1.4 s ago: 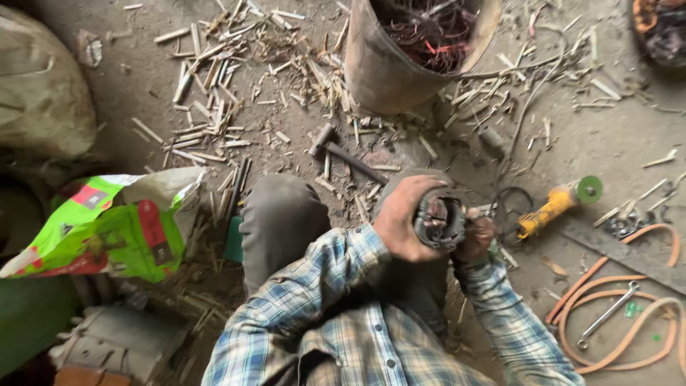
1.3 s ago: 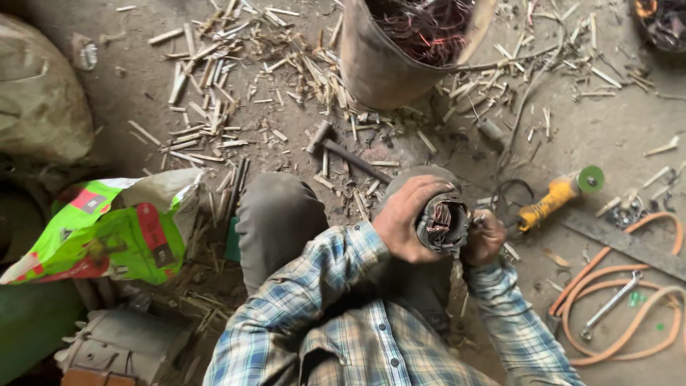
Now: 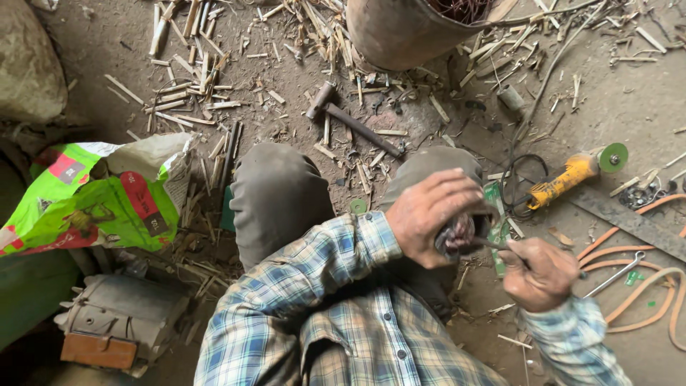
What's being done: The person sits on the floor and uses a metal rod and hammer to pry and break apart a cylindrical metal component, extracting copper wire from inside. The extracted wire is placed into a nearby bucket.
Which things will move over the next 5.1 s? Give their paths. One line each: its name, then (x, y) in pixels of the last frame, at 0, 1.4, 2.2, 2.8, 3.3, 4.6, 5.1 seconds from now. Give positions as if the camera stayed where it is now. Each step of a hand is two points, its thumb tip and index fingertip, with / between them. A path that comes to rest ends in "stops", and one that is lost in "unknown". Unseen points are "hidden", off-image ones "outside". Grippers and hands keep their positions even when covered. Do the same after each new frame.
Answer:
cylindrical metal motor stator with copper windings: (463, 232) (479, 237) (481, 231) (480, 229) (477, 226) (481, 235) (482, 237)
thin metal rod: (521, 256) (526, 240) (563, 245) (555, 238) (549, 232) (557, 254) (559, 249)
left hand: (461, 254)/(478, 192) (472, 263)/(491, 191) (472, 258)/(490, 184) (474, 256)/(492, 187) (472, 256)/(488, 187) (471, 263)/(493, 194) (469, 266)/(494, 196)
right hand: (504, 244)/(514, 241) (498, 241)/(514, 232) (542, 241)/(547, 236) (530, 232)/(539, 230) (521, 227)/(530, 219) (546, 248)/(557, 244) (529, 237)/(540, 233)

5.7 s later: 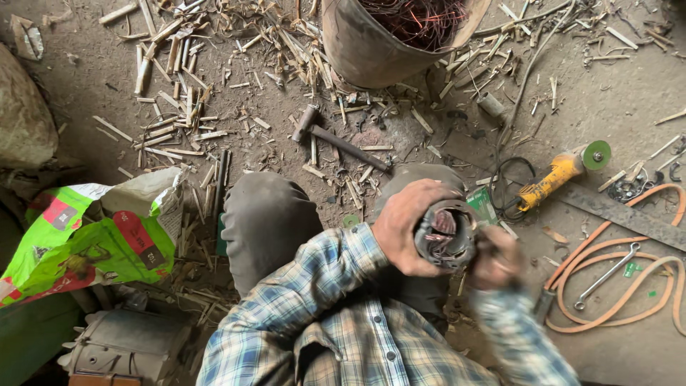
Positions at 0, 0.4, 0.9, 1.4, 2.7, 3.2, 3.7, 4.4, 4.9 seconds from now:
cylindrical metal motor stator with copper windings: (446, 234) (447, 237) (439, 256) (445, 270) (448, 240) (455, 247) stops
thin metal rod: (520, 249) (512, 252) (531, 271) (467, 233) hidden (523, 260) (525, 251) (516, 259) (516, 260)
left hand: (448, 265)/(452, 196) (442, 269)/(456, 197) (432, 288)/(452, 219) (437, 300)/(458, 227) (446, 273)/(454, 202) (447, 277)/(467, 210) (452, 271)/(471, 206) (453, 270)/(469, 203) (461, 277)/(465, 209)
right hand: (491, 239)/(492, 234) (508, 246)/(512, 243) (487, 261)/(500, 253) (457, 224)/(462, 219) (477, 233)/(477, 226) (503, 253)/(514, 251) (498, 245)/(508, 239) (490, 265)/(503, 245) (489, 238)/(488, 229)

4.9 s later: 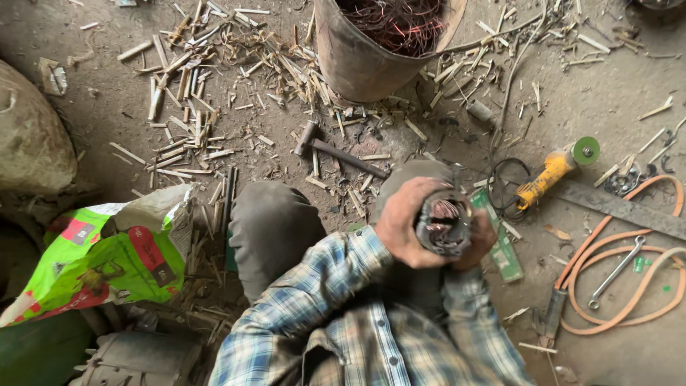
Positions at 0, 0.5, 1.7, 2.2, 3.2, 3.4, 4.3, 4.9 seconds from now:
cylindrical metal motor stator with copper windings: (444, 224) (448, 222) (455, 235) (452, 223) (446, 235) (433, 228) (304, 187) (279, 180)
thin metal rod: (510, 238) (512, 240) hidden (497, 239) (481, 235) (574, 260) hidden hidden
left hand: (452, 255)/(446, 186) (445, 252)/(454, 183) (456, 260)/(463, 202) (453, 256)/(455, 185) (452, 267)/(448, 194) (441, 269)/(425, 185) (327, 195)/(289, 180) (296, 186)/(262, 165)
right hand: (486, 224)/(484, 215) (500, 233)/(506, 232) (471, 205)/(471, 204) (503, 233)/(509, 229) (488, 233)/(494, 231) (569, 244)/(568, 245) (452, 202)/(455, 198) (345, 142)/(337, 132)

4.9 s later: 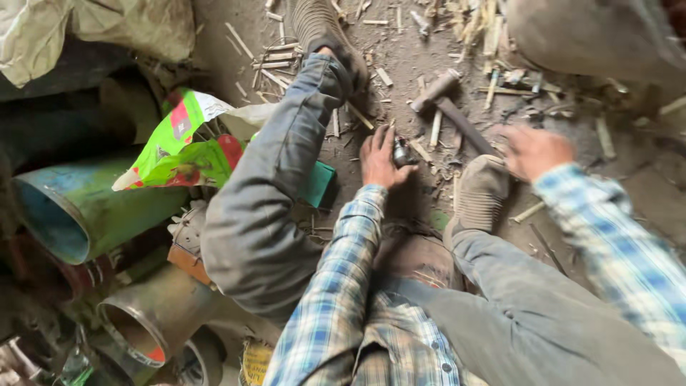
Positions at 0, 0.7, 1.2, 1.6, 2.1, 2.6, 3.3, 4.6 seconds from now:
cylindrical metal motor stator with copper windings: (398, 152) (409, 145) (415, 143) (416, 142) (416, 142) (417, 147) (412, 153) (408, 158)
small hammer with dark handle: (461, 120) (490, 135) (470, 150) (477, 147) (482, 147) (478, 154) (479, 144) (523, 171)
left hand: (412, 167)/(389, 127) (402, 138)/(403, 136) (412, 141)/(407, 132) (412, 143)/(408, 133) (409, 143)/(408, 134) (410, 145)/(410, 134) (399, 148)/(404, 142) (411, 171)/(394, 134)
right hand: (505, 150)/(502, 132) (483, 143)/(492, 125) (454, 156)/(458, 136) (460, 153)/(465, 136) (467, 153)/(468, 138) (471, 159)/(471, 138) (469, 145)/(480, 127) (570, 205)/(580, 197)

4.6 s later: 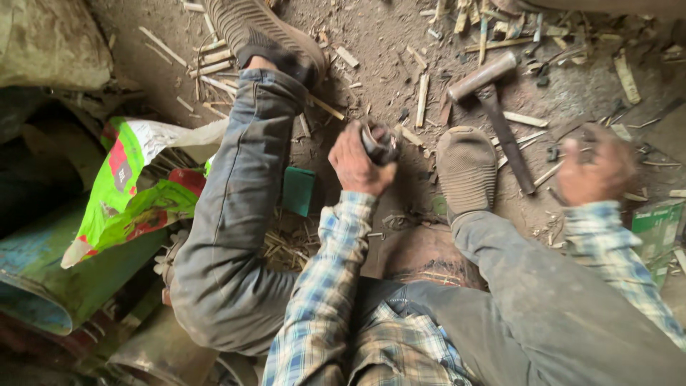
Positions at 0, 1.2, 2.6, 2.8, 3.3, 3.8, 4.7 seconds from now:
cylindrical metal motor stator with copper windings: (378, 144) (369, 127) (396, 124) (396, 126) (397, 124) (396, 124) (391, 125)
thin metal rod: (560, 199) (573, 240) (589, 191) (477, 156) (456, 148) (467, 141) (449, 136)
left hand: (388, 156)/(354, 123) (389, 136)/(357, 103) (385, 112)/(383, 107) (388, 112)/(387, 108) (391, 113)/(387, 106) (393, 117)/(381, 99) (391, 114)/(376, 102)
right hand: (574, 150)/(583, 139) (590, 226)/(598, 229) (568, 187)/(572, 180) (477, 164)/(471, 154) (443, 152)/(443, 143) (437, 137)/(449, 136) (434, 131)/(438, 122)

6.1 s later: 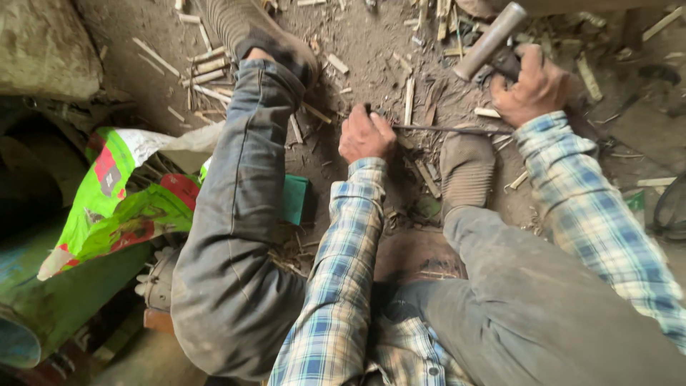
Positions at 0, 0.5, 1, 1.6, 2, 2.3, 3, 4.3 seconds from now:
cylindrical metal motor stator with copper windings: (373, 122) (382, 116) (383, 110) (375, 121) (376, 126) (375, 126) (371, 119) (391, 124)
small hammer with dark handle: (514, 71) (520, 136) (543, 232) (479, 178) (486, 145) (499, 137) (492, 143) (519, 113)
left hand: (374, 115)/(365, 104) (385, 107)/(375, 97) (383, 101)/(374, 98) (367, 113)/(360, 105) (367, 112)/(362, 107) (368, 114)/(364, 110) (369, 105)/(364, 102) (389, 117)/(377, 103)
right hand: (509, 71)/(518, 63) (514, 116)/(536, 105) (547, 214)/(537, 187) (451, 210)/(435, 200) (437, 170)/(441, 155) (444, 147)/(456, 143) (432, 160)/(434, 145) (504, 113)/(516, 101)

